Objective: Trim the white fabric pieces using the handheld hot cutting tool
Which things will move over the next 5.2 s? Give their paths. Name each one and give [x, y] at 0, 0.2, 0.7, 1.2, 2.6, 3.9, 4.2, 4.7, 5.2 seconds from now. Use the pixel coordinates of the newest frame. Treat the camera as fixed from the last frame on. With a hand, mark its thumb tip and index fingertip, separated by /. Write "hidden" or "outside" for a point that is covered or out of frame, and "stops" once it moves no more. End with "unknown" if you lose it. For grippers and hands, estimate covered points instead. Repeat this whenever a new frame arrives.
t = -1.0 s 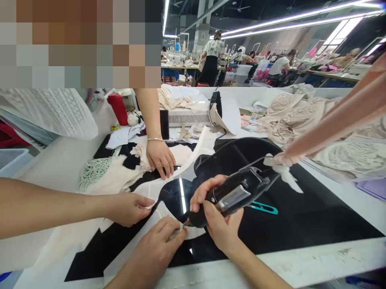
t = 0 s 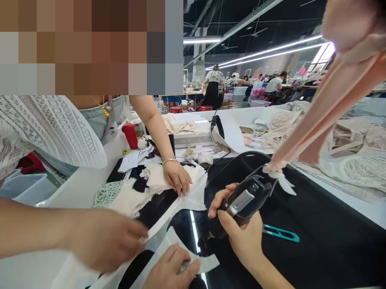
black handheld hot cutting tool: [241, 204] [254, 193] [267, 174] [281, 177] [281, 177] [281, 177] [281, 177] [281, 177] [283, 193]
small curved white fabric piece: [170, 242] [172, 243] [180, 246] [181, 247] [181, 248] [210, 257] [231, 243] [238, 250] [238, 250]
left hand: [178, 258]/[194, 265] [163, 227]/[165, 238] [160, 226]/[163, 248] [161, 230]/[160, 252] [156, 226]/[159, 246] [191, 242]/[193, 225] [183, 246]/[186, 244] [164, 227]/[167, 228] [195, 280]/[214, 273]
right hand: [216, 205]/[228, 191] [225, 196]/[242, 181] [242, 181]/[276, 164] [239, 200]/[247, 199] [210, 260]/[203, 253] [226, 239]/[222, 251] [243, 247]/[236, 233] [284, 214]/[301, 185] [258, 194]/[271, 168]

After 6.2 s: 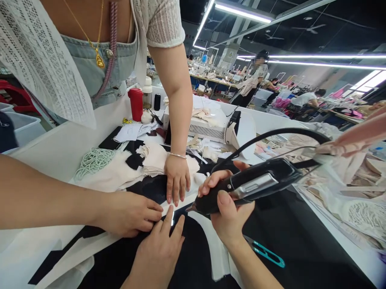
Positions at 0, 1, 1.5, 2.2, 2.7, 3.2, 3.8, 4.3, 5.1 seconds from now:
black handheld hot cutting tool: [250, 184] [213, 169] [204, 170] [203, 171] [199, 174] [199, 173] [230, 171] [291, 225] hidden
left hand: [156, 227]/[155, 237] [177, 232]/[179, 217] [175, 231]/[180, 216] [176, 231]/[181, 215] [176, 232]/[181, 216] [177, 231]/[180, 216] [173, 232]/[179, 219] [145, 269]/[141, 282] [131, 235]/[123, 257]
right hand: [217, 190]/[235, 164] [192, 180]/[205, 159] [186, 183]/[200, 162] [186, 180]/[198, 165] [184, 183]/[195, 168] [181, 186]/[193, 168] [210, 177]/[221, 162] [238, 213]/[243, 189] [261, 242]/[263, 208]

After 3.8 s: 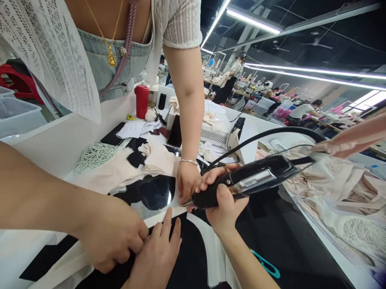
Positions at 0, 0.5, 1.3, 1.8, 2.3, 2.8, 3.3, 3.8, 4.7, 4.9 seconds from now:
black handheld hot cutting tool: [247, 181] hidden hidden hidden hidden outside [381, 280] stops
small curved white fabric piece: [217, 257] [217, 257] [217, 257] [217, 257] [217, 257] [223, 256] [205, 249] [188, 234] [170, 222] [166, 223]
left hand: [170, 234]/[176, 221] [140, 271]/[135, 284] [129, 235]/[119, 257] [125, 239]/[127, 263] unknown
right hand: [217, 183]/[228, 168] [245, 222]/[250, 198] [266, 254]/[269, 219] [269, 252]/[270, 217] [276, 254]/[282, 217] [260, 241]/[281, 224] [231, 265]/[236, 246] [236, 275]/[230, 271] [153, 266]/[153, 238] [151, 258]/[158, 222]

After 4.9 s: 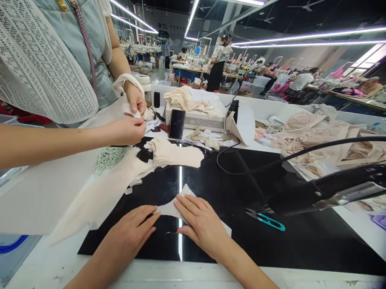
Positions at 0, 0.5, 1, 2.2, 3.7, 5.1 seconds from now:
small curved white fabric piece: [181, 204] [182, 207] [180, 209] [175, 209] stops
left hand: [154, 228]/[160, 214] [150, 228]/[158, 212] [142, 229]/[152, 213] [153, 220]/[160, 212] [153, 220]/[159, 211] [151, 213]/[159, 206]
right hand: [174, 231]/[174, 204] [180, 229]/[182, 197] [183, 229]/[185, 199] [178, 225]/[180, 196] [178, 224]/[179, 197] [170, 178]/[156, 167]

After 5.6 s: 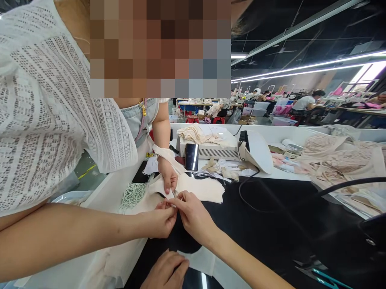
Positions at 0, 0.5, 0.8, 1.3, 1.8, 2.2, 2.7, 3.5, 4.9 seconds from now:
small curved white fabric piece: [204, 260] [204, 260] [204, 260] [204, 260] [204, 260] [204, 260] [204, 260] [201, 262] [219, 260]
left hand: [167, 214]/[175, 216] [184, 271]/[191, 264] [183, 270]/[189, 264] [165, 217]/[180, 217] [175, 271]/[187, 265] [169, 198]/[178, 205] [172, 198]/[184, 208] [171, 226]/[177, 227] [176, 260]/[179, 255]
right hand: [179, 206]/[165, 204] [184, 205]/[170, 201] [183, 206]/[169, 201] [183, 207]/[168, 202] [183, 208]/[168, 203] [188, 211]/[176, 202] [202, 240]/[190, 238] [207, 250]/[195, 250] [196, 262]/[192, 263]

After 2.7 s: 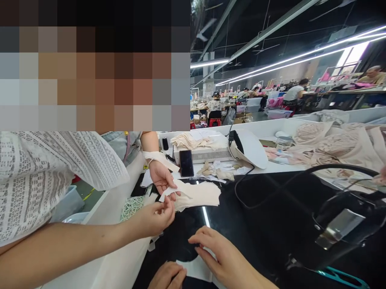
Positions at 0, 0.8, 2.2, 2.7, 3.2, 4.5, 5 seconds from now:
small curved white fabric piece: [200, 268] [200, 270] [218, 266] [215, 273] [213, 271] [211, 284] outside
left hand: [165, 207]/[178, 216] [167, 237]/[175, 237] [174, 271]/[178, 266] [172, 270]/[176, 272] [163, 283]/[176, 284] outside [199, 282]/[193, 276]
right hand: [198, 247]/[186, 247] [204, 257]/[193, 258] [196, 272]/[192, 273] [201, 273]/[197, 270] [231, 285]/[220, 284] [221, 271]/[220, 278] [217, 269]/[221, 267]

